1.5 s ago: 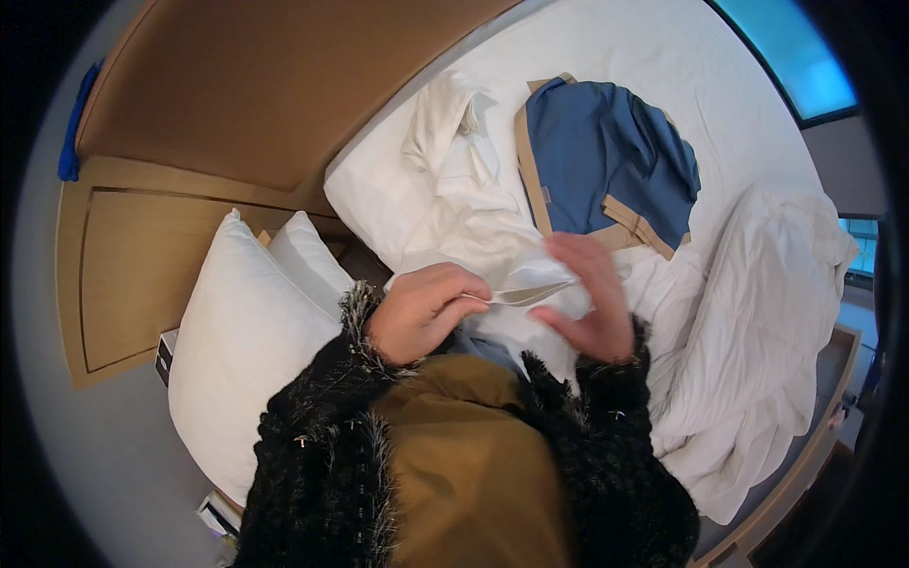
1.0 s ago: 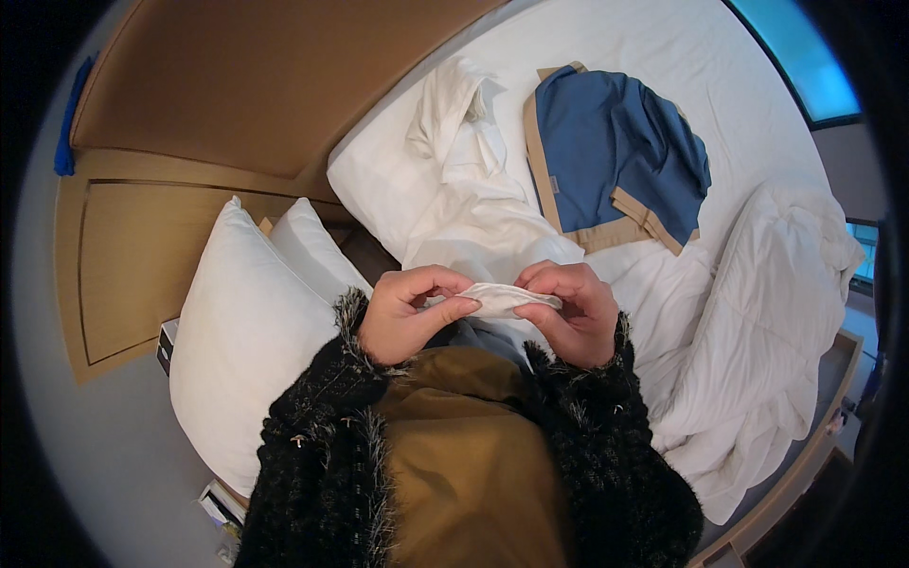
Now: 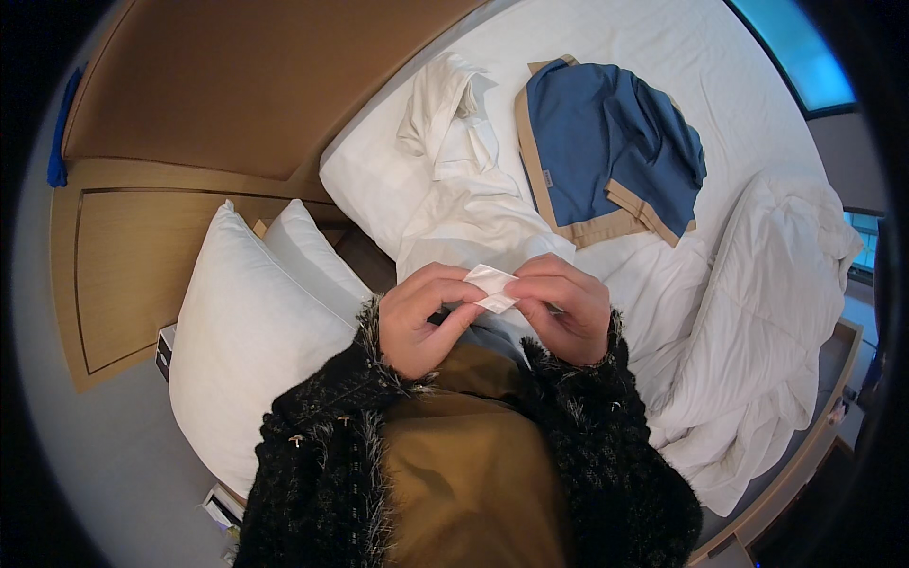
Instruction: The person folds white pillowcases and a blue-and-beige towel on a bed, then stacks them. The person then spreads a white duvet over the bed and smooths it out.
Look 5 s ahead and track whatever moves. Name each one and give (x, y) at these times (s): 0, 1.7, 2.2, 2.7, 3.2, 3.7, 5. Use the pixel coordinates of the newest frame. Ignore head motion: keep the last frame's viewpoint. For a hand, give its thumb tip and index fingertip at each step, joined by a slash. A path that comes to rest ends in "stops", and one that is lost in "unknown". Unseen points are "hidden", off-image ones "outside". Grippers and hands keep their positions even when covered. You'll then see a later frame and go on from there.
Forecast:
white pillowcase: (483, 263) (534, 279) (548, 282) (505, 259) (519, 274) (526, 282) (532, 279)
left hand: (474, 308)/(479, 288) (463, 304)/(469, 296) (487, 274)/(493, 260) (517, 312)/(525, 297) (466, 270)/(475, 251) (462, 281)/(467, 273) (403, 264)/(402, 253)
right hand: (515, 298)/(515, 286) (695, 297)/(703, 281) (660, 278)/(673, 267) (522, 316)/(529, 277) (584, 335)/(597, 334) (615, 351)/(620, 351) (667, 309)/(660, 307)

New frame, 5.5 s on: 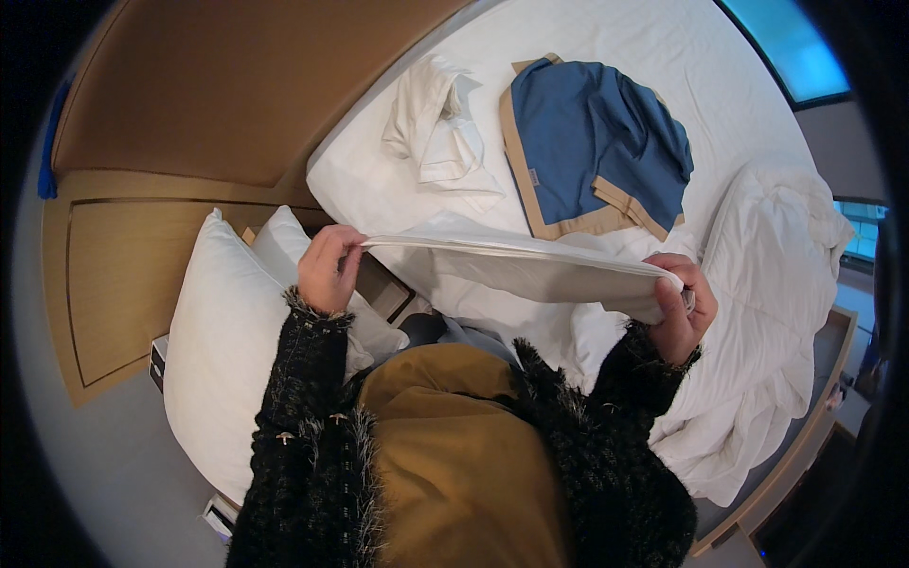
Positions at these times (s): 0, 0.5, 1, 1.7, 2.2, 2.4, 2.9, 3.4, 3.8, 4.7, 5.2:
white pillowcase: (511, 264) (519, 261) (501, 227) (522, 247) (487, 266) (501, 261) (513, 273) (490, 275) (502, 278) (500, 265) (495, 259)
left hand: (355, 245)/(356, 237) (340, 243)/(332, 239) (341, 230)/(339, 223) (469, 341)/(503, 298) (471, 335)/(492, 319) (493, 339)/(493, 328) (489, 339)/(485, 328) (494, 350)/(494, 334) (489, 358)/(488, 344) (480, 346)/(494, 345) (475, 333)/(494, 329)
right hand: (662, 281)/(655, 280) (694, 272)/(686, 265) (650, 218)/(661, 227) (553, 304)/(562, 269) (525, 330)/(539, 298) (517, 334)/(537, 310) (513, 371)/(526, 320) (514, 357)/(529, 327) (523, 351)/(539, 325) (518, 343)/(535, 334) (504, 344)/(512, 317)

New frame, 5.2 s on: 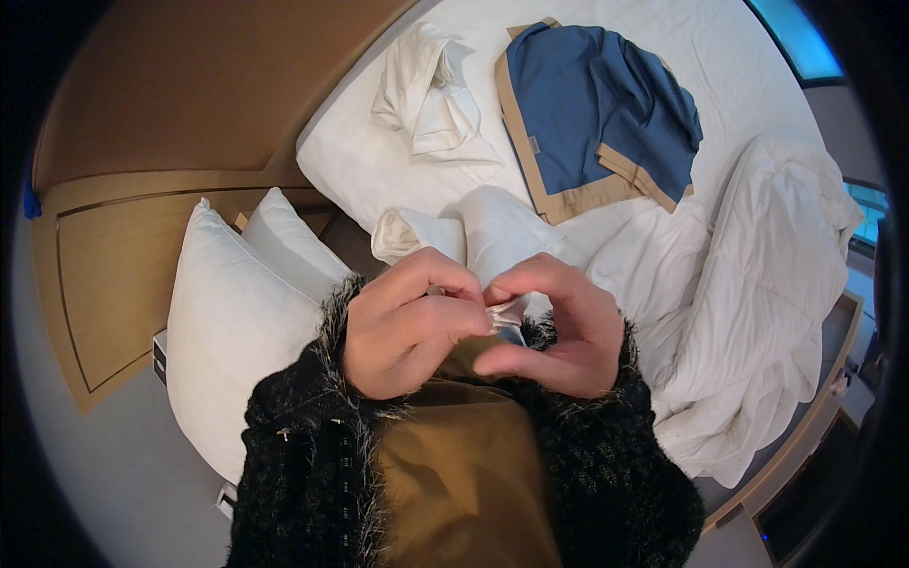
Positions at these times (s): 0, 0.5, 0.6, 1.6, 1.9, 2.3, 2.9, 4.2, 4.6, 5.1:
white pillowcase: (483, 239) (540, 271) (540, 270) (460, 339) (438, 343) (466, 367) (531, 375) (526, 343) (505, 311) (488, 247)
left hand: (463, 322)/(482, 319) (450, 283)/(457, 258) (442, 277)/(450, 257) (400, 336)/(396, 320) (395, 351)/(388, 337) (389, 352)/(382, 343) (428, 372)/(423, 363) (408, 378)/(397, 374) (376, 361)/(371, 351) (328, 332)/(322, 319)
right hand: (495, 334)/(503, 304) (617, 328)/(631, 315) (629, 331)/(642, 318) (579, 466)/(611, 427) (562, 475)/(591, 440) (605, 464)/(625, 429) (653, 388)/(664, 368) (656, 279)/(661, 274) (647, 248)/(651, 240) (679, 177)/(690, 170)

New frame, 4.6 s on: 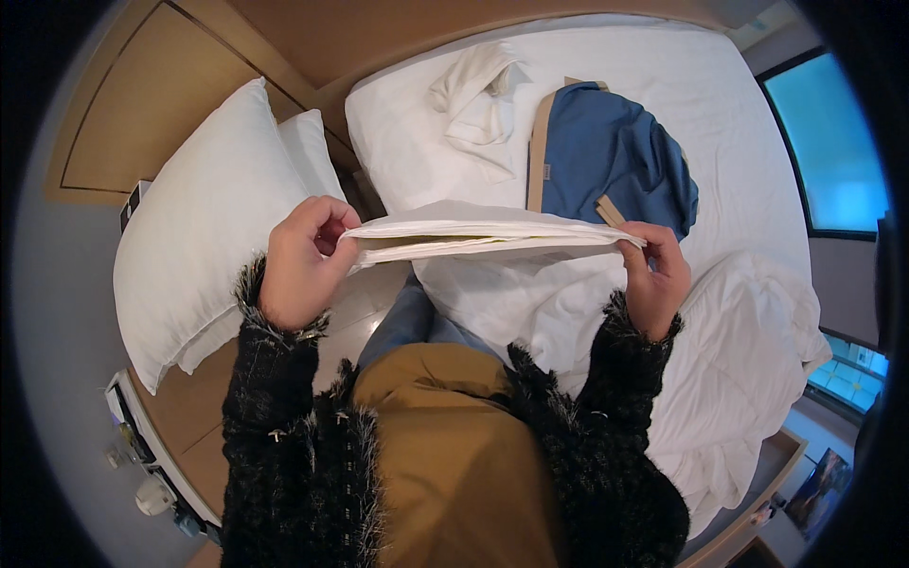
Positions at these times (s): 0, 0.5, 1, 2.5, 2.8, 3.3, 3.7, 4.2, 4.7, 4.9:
white pillowcase: (486, 234) (502, 145) (497, 240) (483, 225) (492, 221) (498, 224) (496, 238) (494, 238) stops
left hand: (348, 238)/(350, 226) (332, 171)/(338, 153) (444, 325)/(451, 316) (447, 185)/(452, 180) (445, 187)/(454, 179) (441, 178)/(444, 174) (443, 171)/(435, 171) (449, 173)/(442, 169) (448, 170)/(443, 164) (444, 177)/(438, 174)
right hand: (622, 238)/(627, 231) (662, 173)/(671, 162) (568, 316)/(571, 312) (515, 179)/(514, 174) (535, 198)/(538, 193) (559, 195)/(560, 189) (553, 184)/(566, 184) (554, 183)/(558, 180) (559, 184)/(568, 182) (556, 209)/(568, 205)

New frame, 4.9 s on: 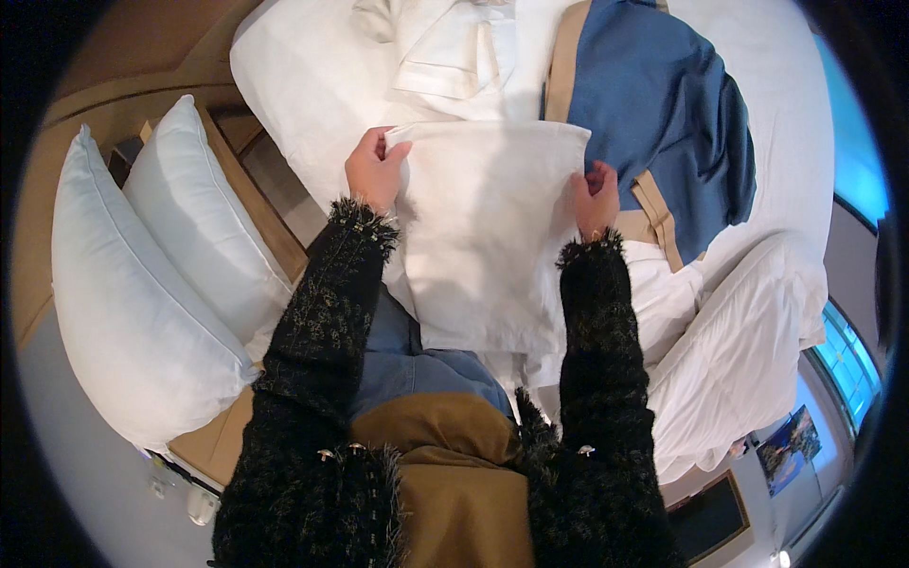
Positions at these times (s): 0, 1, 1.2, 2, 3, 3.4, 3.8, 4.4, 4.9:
white pillowcase: (486, 234) (486, 222) (488, 227) (488, 222) (489, 228) (475, 268) (481, 270) (463, 263) (427, 272)
left hand: (405, 139)/(395, 131) (424, 340)/(433, 316) (429, 340)/(435, 312) (414, 292)/(413, 268) (415, 254)/(403, 244) (410, 271)/(395, 255) (408, 254)/(400, 242) (431, 287)/(402, 264) (440, 328)/(442, 297)
right hand: (576, 173)/(592, 165) (548, 309)/(555, 291) (550, 315)/(557, 293) (608, 267)/(594, 253) (551, 256)/(562, 247) (544, 268)/(561, 257) (561, 254)/(568, 248) (467, 255)/(466, 209) (442, 297)/(410, 214)

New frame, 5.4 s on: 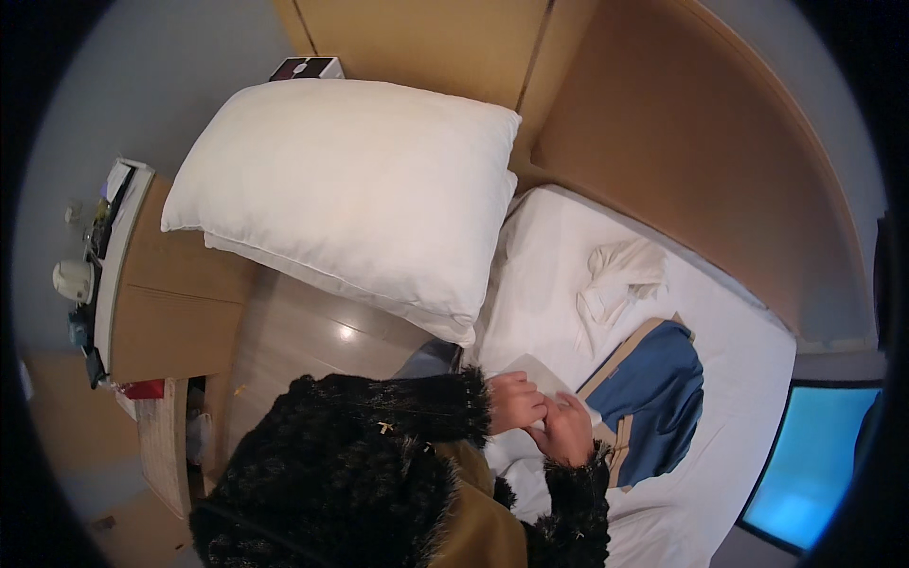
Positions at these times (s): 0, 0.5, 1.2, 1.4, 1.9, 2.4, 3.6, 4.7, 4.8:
white pillowcase: (540, 390) (537, 426) (354, 149) (362, 158) (357, 164) stops
white pillowcase: (621, 287) (621, 287) (621, 287) (621, 287) (621, 287) (621, 287) (610, 357) (616, 454) (623, 462)
left hand: (530, 417)/(532, 409) (471, 394)/(483, 370) (266, 91)/(258, 81) (297, 180)/(291, 141) (324, 232)/(316, 189) (471, 395)/(486, 376) (536, 382)/(555, 358) (542, 460)/(548, 455) (535, 465)/(545, 456)
right hand: (530, 425)/(538, 393) (591, 455)/(596, 442) (461, 146)/(469, 133) (433, 197)/(458, 163) (434, 256)/(428, 220) (504, 335)/(512, 316) (551, 431)/(548, 413) (610, 437)/(617, 414) (617, 446)/(623, 428)

